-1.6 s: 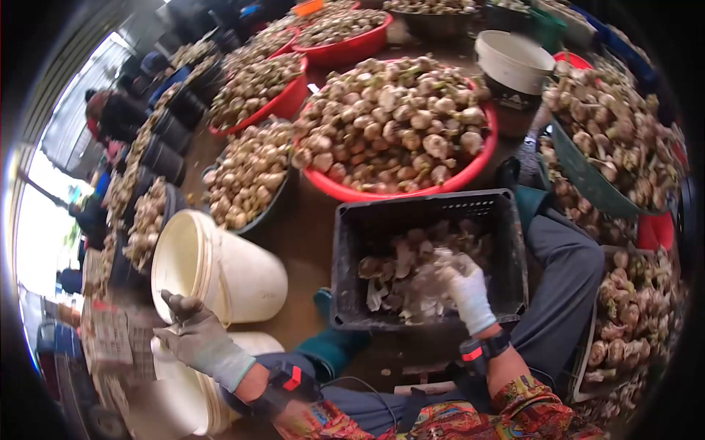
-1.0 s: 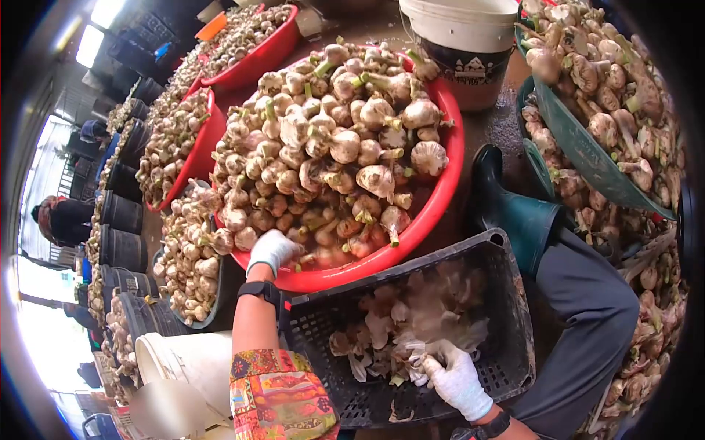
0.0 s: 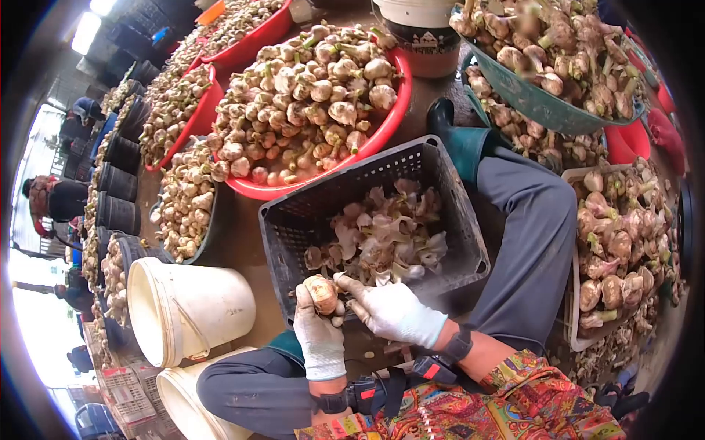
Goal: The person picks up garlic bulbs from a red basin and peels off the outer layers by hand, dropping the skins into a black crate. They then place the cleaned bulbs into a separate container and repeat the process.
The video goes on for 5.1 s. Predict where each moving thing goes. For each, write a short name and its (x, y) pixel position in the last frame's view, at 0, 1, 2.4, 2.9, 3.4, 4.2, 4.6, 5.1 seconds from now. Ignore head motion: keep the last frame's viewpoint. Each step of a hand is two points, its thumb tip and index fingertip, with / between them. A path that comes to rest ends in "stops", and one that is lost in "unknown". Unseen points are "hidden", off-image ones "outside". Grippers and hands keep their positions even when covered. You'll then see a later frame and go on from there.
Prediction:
garlic bulb with green stem: (321, 294) (332, 296) (339, 293) (330, 288) (327, 284) (321, 286) (342, 273) (341, 279)
left hand: (295, 286)/(319, 279) (313, 284)/(337, 285) (347, 298)/(330, 271) (310, 281)/(336, 279) (313, 290)/(331, 279) (318, 292)/(313, 278) (339, 282)/(327, 267) (340, 294)/(332, 279)
right hand: (353, 307)/(342, 280) (352, 299)/(358, 287) (354, 288)/(359, 280) (371, 243)/(374, 231) (348, 276)/(349, 283) (341, 287)/(343, 269) (358, 268)/(363, 268) (380, 234)/(387, 236)

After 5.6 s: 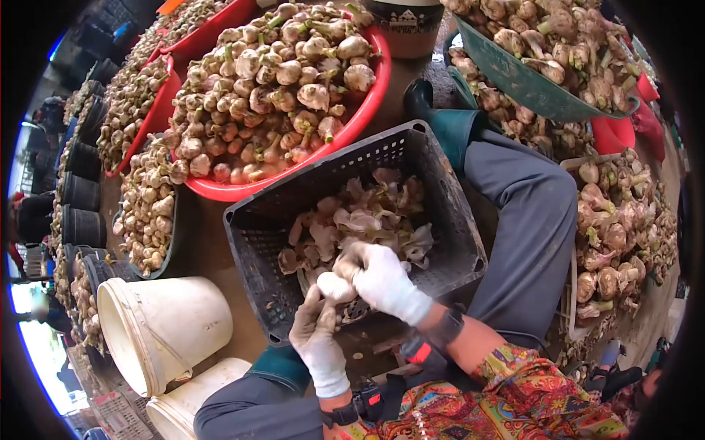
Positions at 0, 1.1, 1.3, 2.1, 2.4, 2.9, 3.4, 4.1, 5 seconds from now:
garlic bulb with green stem: hidden hidden hidden (325, 316) (320, 318) (318, 322) (329, 306) (294, 302) (333, 298)
left hand: (332, 309)/(315, 291) (235, 122)/(225, 114) (270, 119)/(266, 92) (284, 296)/(320, 301) (283, 298)/(317, 308) (284, 293)/(314, 307) (317, 303)/(318, 286) (280, 326)/(283, 296) (355, 316)/(322, 278)
right hand: (339, 269)/(345, 266) (366, 246)/(364, 243) (364, 237)/(361, 235) (359, 322)/(337, 294) (350, 321)/(336, 296) (351, 322)/(346, 298) (354, 295)/(356, 290) (359, 259)/(366, 242) (357, 257)/(360, 257)

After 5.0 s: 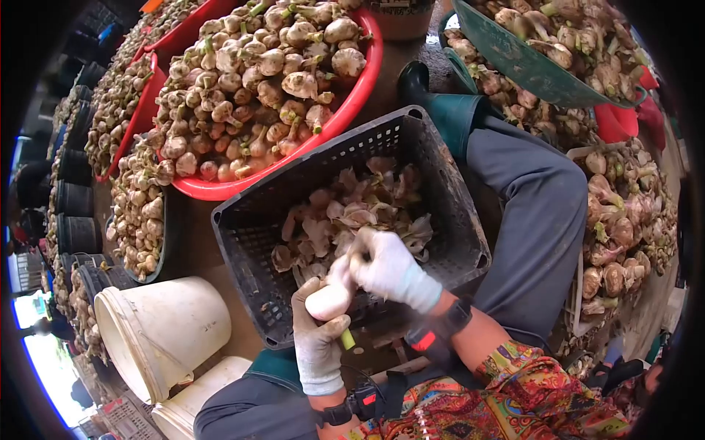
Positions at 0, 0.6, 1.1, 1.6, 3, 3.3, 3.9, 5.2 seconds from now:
garlic bulb with green stem: (328, 302) (313, 311) (294, 303) (300, 305) (303, 318) (283, 332) (293, 322) (297, 301)
left hand: (351, 322)/(315, 281) (337, 338)/(271, 280) (300, 320)/(282, 289) (302, 309)/(284, 294) (309, 327)/(286, 301) (278, 354)/(282, 311) (272, 345)/(281, 305) (295, 331)/(295, 301)
right hand: (351, 258)/(355, 257) (351, 274)/(353, 259) (330, 316)/(324, 285) (335, 299)/(333, 304) (327, 311)/(329, 299) (340, 284)/(344, 260) (356, 257)/(361, 237) (344, 258)/(342, 241)

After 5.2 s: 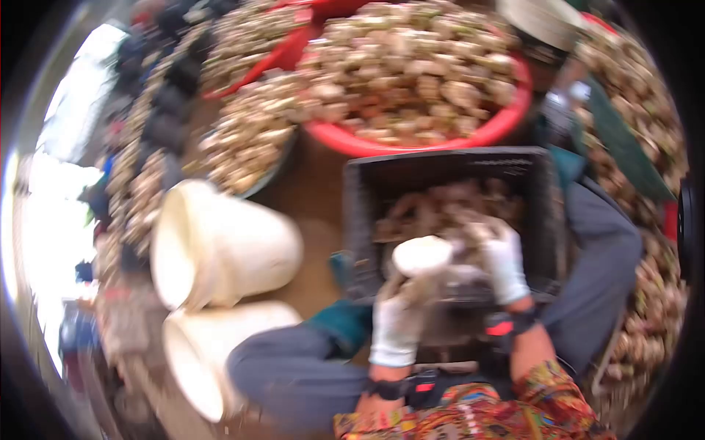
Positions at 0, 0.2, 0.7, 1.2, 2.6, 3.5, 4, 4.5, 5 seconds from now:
garlic bulb with green stem: (422, 256) (284, 274) hidden hidden hidden hidden hidden hidden hidden
garlic bulb with green stem: hidden hidden hidden (446, 86) (424, 290) (438, 278) (424, 268) (437, 269) (421, 274)
left hand: (413, 280)/(415, 258) (293, 311)/(298, 287) (395, 81)/(392, 71) (457, 96)/(446, 84) (406, 262)/(424, 280) (442, 283)/(444, 266) (424, 276)/(414, 255) (443, 283)/(427, 250) (432, 279)/(412, 257)
right hand: (466, 240)/(468, 225) (482, 232)/(480, 241) (471, 239)/(463, 242) (485, 230)/(478, 222) (449, 288)/(454, 278) (457, 252)/(459, 249) (445, 277)/(444, 267) (465, 250)/(462, 253) (438, 280)/(445, 282)

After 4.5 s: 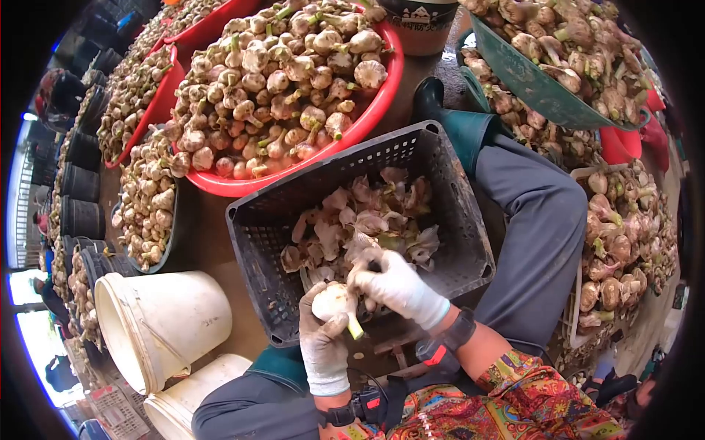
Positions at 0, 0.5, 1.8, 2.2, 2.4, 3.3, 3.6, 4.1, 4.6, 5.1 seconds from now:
garlic bulb with green stem: (334, 304) (317, 316) (319, 308) (329, 307) (335, 302) (316, 312) (325, 300) (339, 287) (310, 294) (326, 288)
left hand: (343, 317)/(320, 284) (328, 320)/(301, 303) (314, 314)/(303, 303) (328, 319)/(319, 291) (330, 309)/(324, 290) (308, 328)/(310, 298) (304, 314)/(319, 293) (334, 306)/(321, 285) (306, 317)/(314, 298) (330, 316)/(324, 292)
right hand: (357, 275)/(357, 277) (336, 318)/(349, 313) (348, 302)/(356, 305) (351, 303)/(350, 296) (352, 289)/(351, 289) (340, 315)/(345, 307) (351, 291)/(351, 291) (362, 284)/(365, 277) (367, 253)/(381, 250) (354, 292)/(362, 285)

